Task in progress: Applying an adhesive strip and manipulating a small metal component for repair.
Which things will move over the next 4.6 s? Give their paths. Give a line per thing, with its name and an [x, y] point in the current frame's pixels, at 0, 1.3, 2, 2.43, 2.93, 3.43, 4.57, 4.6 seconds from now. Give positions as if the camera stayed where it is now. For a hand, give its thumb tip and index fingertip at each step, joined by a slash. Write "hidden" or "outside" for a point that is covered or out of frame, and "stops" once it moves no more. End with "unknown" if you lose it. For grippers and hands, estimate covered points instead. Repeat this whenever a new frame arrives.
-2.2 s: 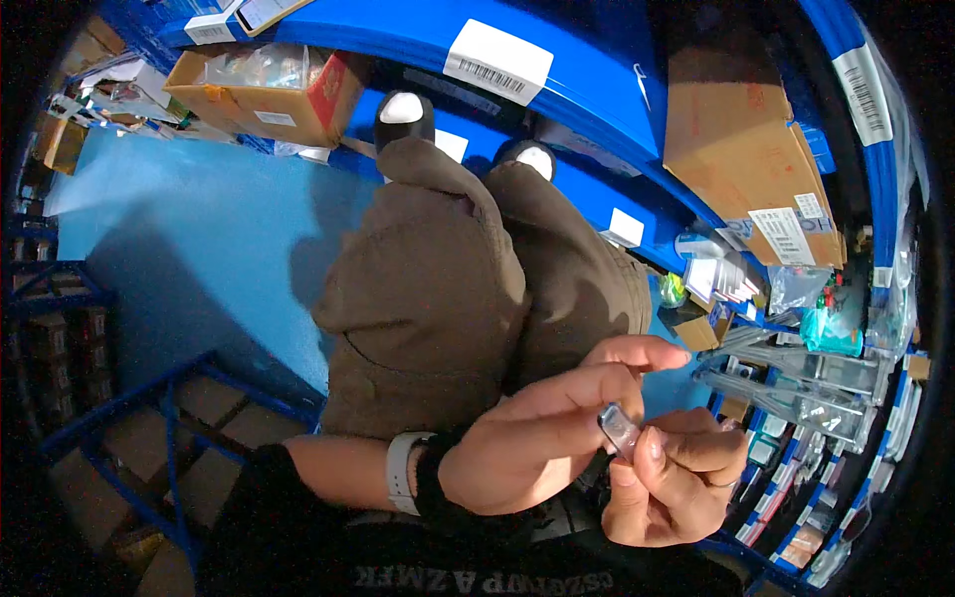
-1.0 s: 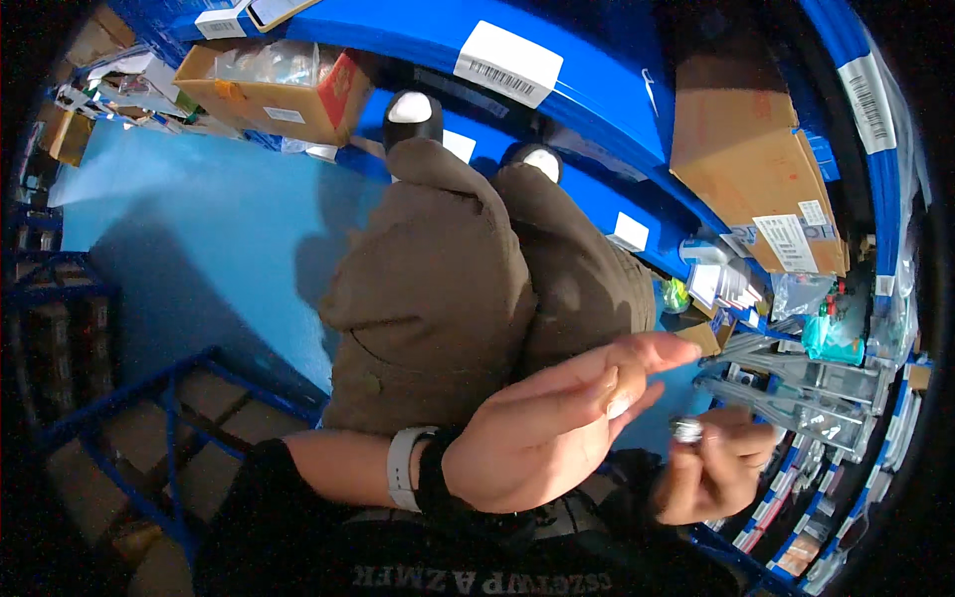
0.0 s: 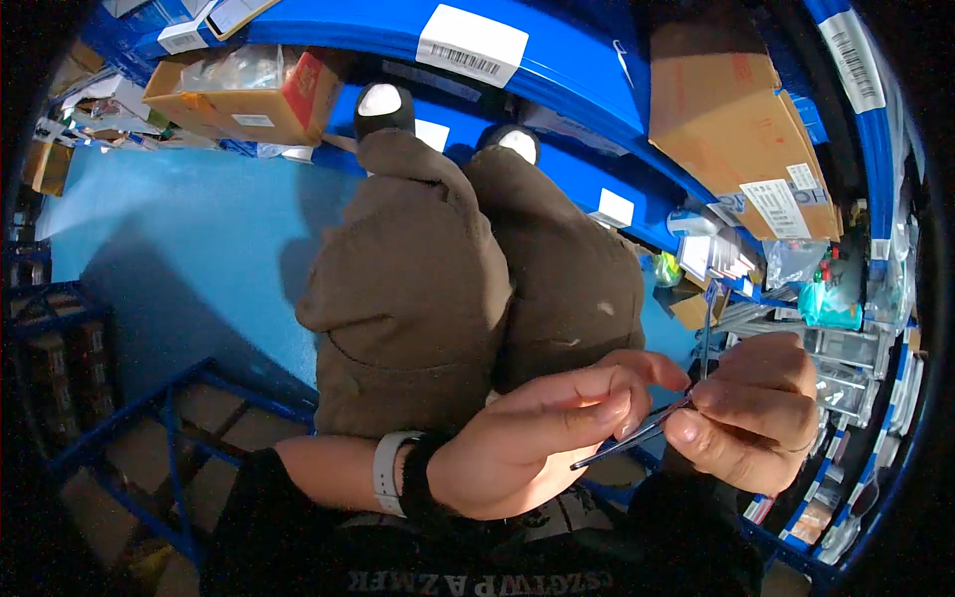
silver metal nail clipper with file: [660, 418] [629, 425] [629, 423] [617, 422] [624, 431] [637, 413] [623, 437] [630, 435]
right hand: [656, 427]/[669, 421] [640, 427]/[645, 444] [638, 427]/[645, 442] [630, 425]/[638, 434] [627, 433]/[628, 446] [641, 422]/[643, 429] [643, 434]/[644, 445] [642, 436]/[644, 449]

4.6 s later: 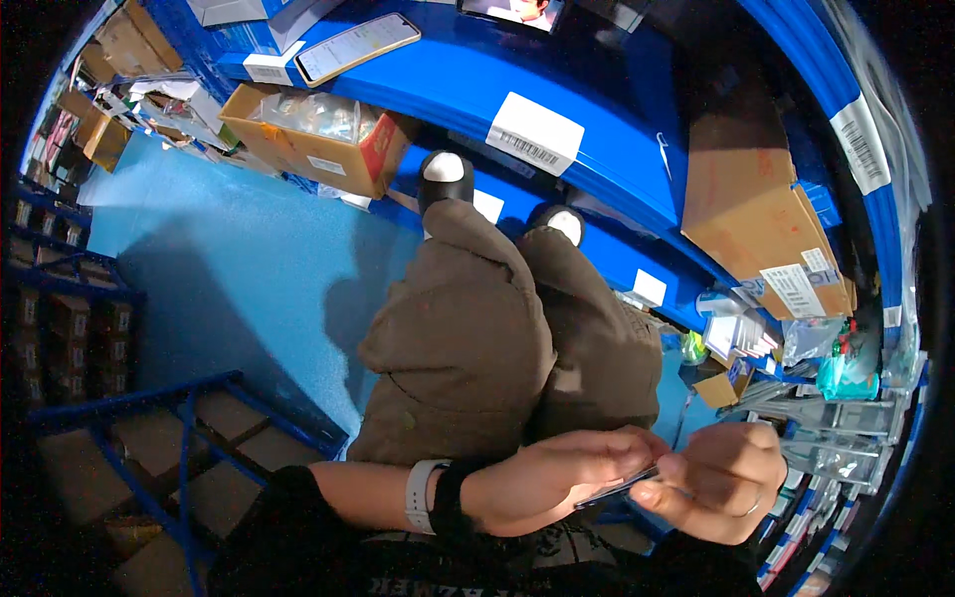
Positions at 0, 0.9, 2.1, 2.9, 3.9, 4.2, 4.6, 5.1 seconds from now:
silver metal nail clipper with file: [636, 481] [784, 441] [717, 423] [642, 485] [629, 472] [631, 462] [619, 467] [619, 462]
left hand: [630, 451]/[670, 460] [640, 475]/[596, 473] [621, 422]/[612, 458] [625, 428]/[628, 468] [623, 429]/[643, 454] [621, 427]/[643, 451] [625, 426]/[645, 449] [621, 424]/[646, 438]
right hand: [646, 484]/[645, 489] [774, 455]/[791, 456] [732, 416]/[738, 404] [639, 493]/[646, 502] [633, 475]/[635, 487] [630, 470]/[636, 479] [616, 474]/[631, 476] [623, 475]/[633, 472]

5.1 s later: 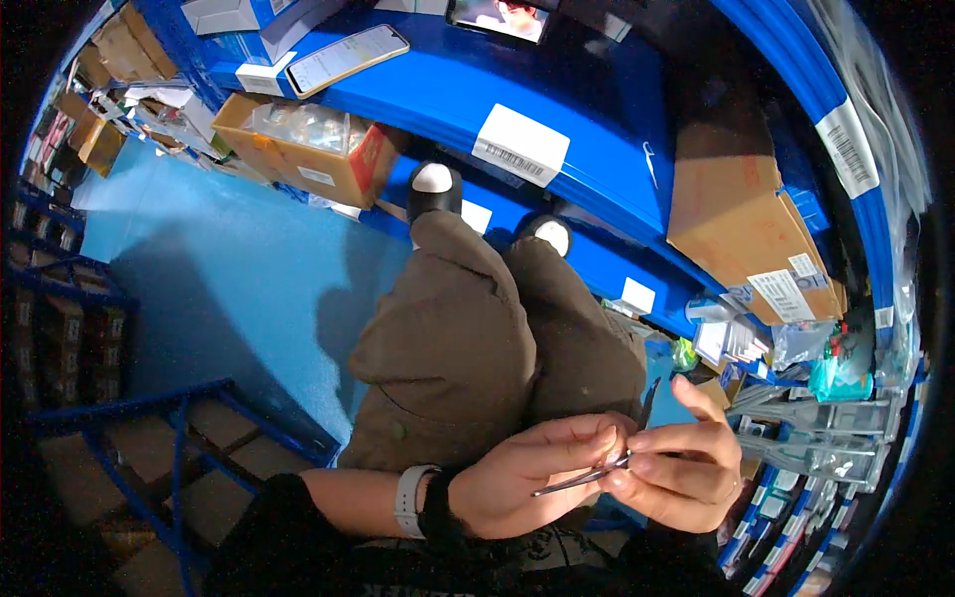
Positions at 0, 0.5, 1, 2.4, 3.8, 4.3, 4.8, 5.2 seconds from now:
silver metal nail clipper with file: [603, 470] [614, 464] [617, 461] [617, 462] [611, 463] [698, 439] [734, 399] [724, 409]
left hand: [604, 433]/[630, 446] [604, 430]/[625, 447] [600, 432]/[621, 448] [592, 429]/[626, 444] [591, 431]/[598, 463] [576, 398]/[570, 445] [564, 383]/[565, 456] [576, 381]/[574, 458]
right hand: [608, 483]/[616, 480] [616, 471]/[625, 473] [613, 470]/[626, 468] [609, 471]/[630, 468] [625, 479]/[630, 485] [702, 447]/[732, 422] [725, 406]/[716, 364] [739, 424]/[738, 408]

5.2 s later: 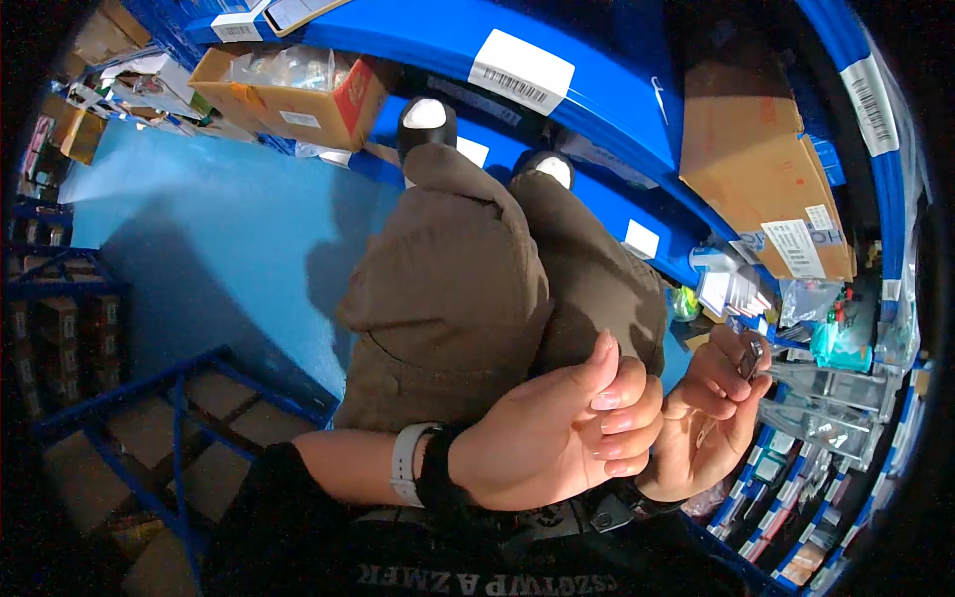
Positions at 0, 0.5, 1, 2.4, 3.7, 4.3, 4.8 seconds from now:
silver metal nail clipper with file: [749, 360] [719, 400] [696, 420] [615, 419] [623, 429] [708, 420] [735, 404]
left hand: [594, 321]/[595, 412] [608, 335]/[597, 411] [607, 337]/[598, 410] [609, 368]/[649, 406] [621, 386]/[648, 420] [616, 362]/[650, 411] [609, 347]/[625, 430]
right hand: [765, 377]/[764, 360] [741, 427]/[746, 404] [706, 455]/[740, 435] [605, 449]/[630, 460] [614, 461]/[636, 472] [678, 450]/[709, 463] [703, 440]/[760, 413]

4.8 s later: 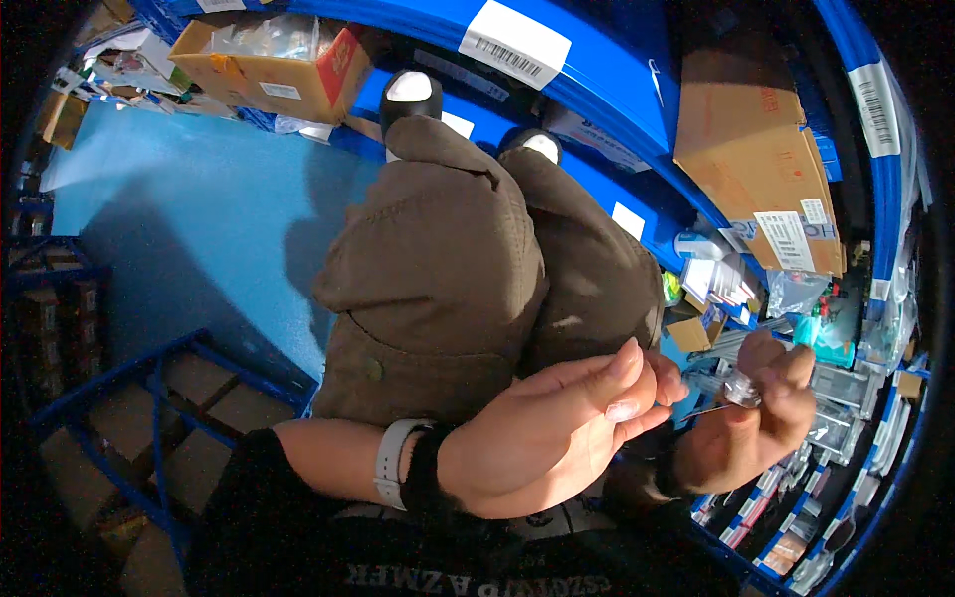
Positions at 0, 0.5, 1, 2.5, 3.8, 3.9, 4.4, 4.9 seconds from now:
silver metal nail clipper with file: [739, 391] [643, 458] [650, 428] [686, 444] [677, 459] [671, 457] [643, 465] [636, 459]
left hand: [612, 329]/[628, 418] [647, 388]/[662, 428] [638, 386]/[648, 415] [657, 429]/[648, 448] [653, 414]/[622, 457] [650, 412]/[621, 457] [656, 446]/[642, 448] [645, 439]/[635, 438]
right hand: [707, 429]/[763, 401] [694, 464]/[701, 477] [678, 431]/[723, 434] [721, 447]/[773, 439] [761, 459]/[766, 454] [750, 459]/[761, 452] [678, 468]/[743, 421] [672, 445]/[739, 409]

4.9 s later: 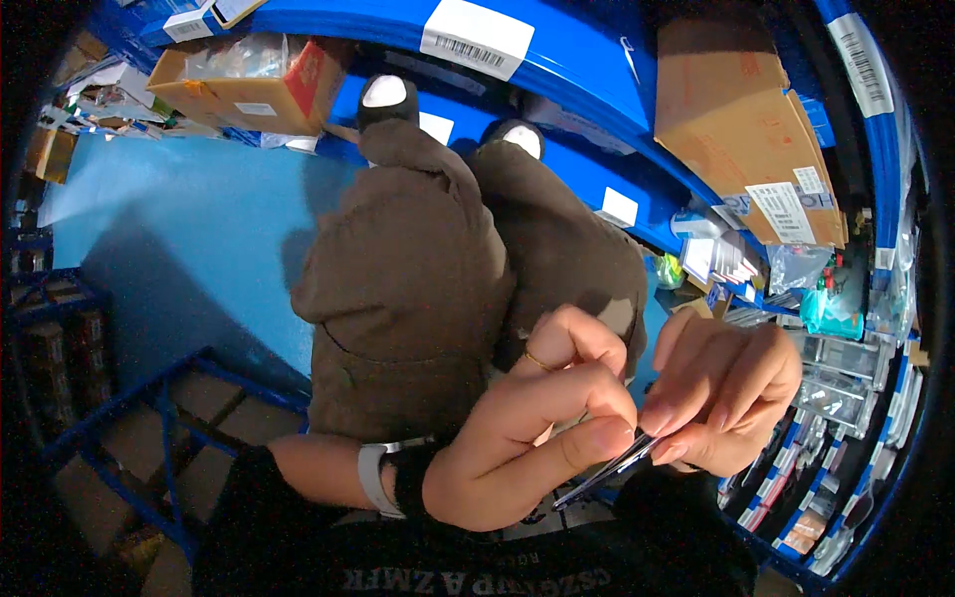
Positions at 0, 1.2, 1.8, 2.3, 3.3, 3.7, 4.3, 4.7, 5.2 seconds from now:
silver metal nail clipper with file: [615, 467] [608, 462] [631, 449] [727, 374] [597, 415] [594, 414] [602, 418] [678, 414] [590, 422]
left hand: [622, 447]/[615, 443] [620, 436]/[612, 446] [622, 434]/[614, 440] [597, 396]/[596, 433] [593, 403]/[598, 419] [592, 393]/[598, 409] [576, 393]/[583, 414] [587, 395]/[595, 430] [602, 408]/[593, 418]
right hand: [657, 450]/[729, 412] [639, 451]/[706, 434] [665, 434]/[730, 431] [761, 368]/[790, 338] [589, 441]/[627, 429] [604, 434]/[615, 428] [607, 425]/[623, 431] [633, 441]/[681, 424] [597, 434]/[616, 438]

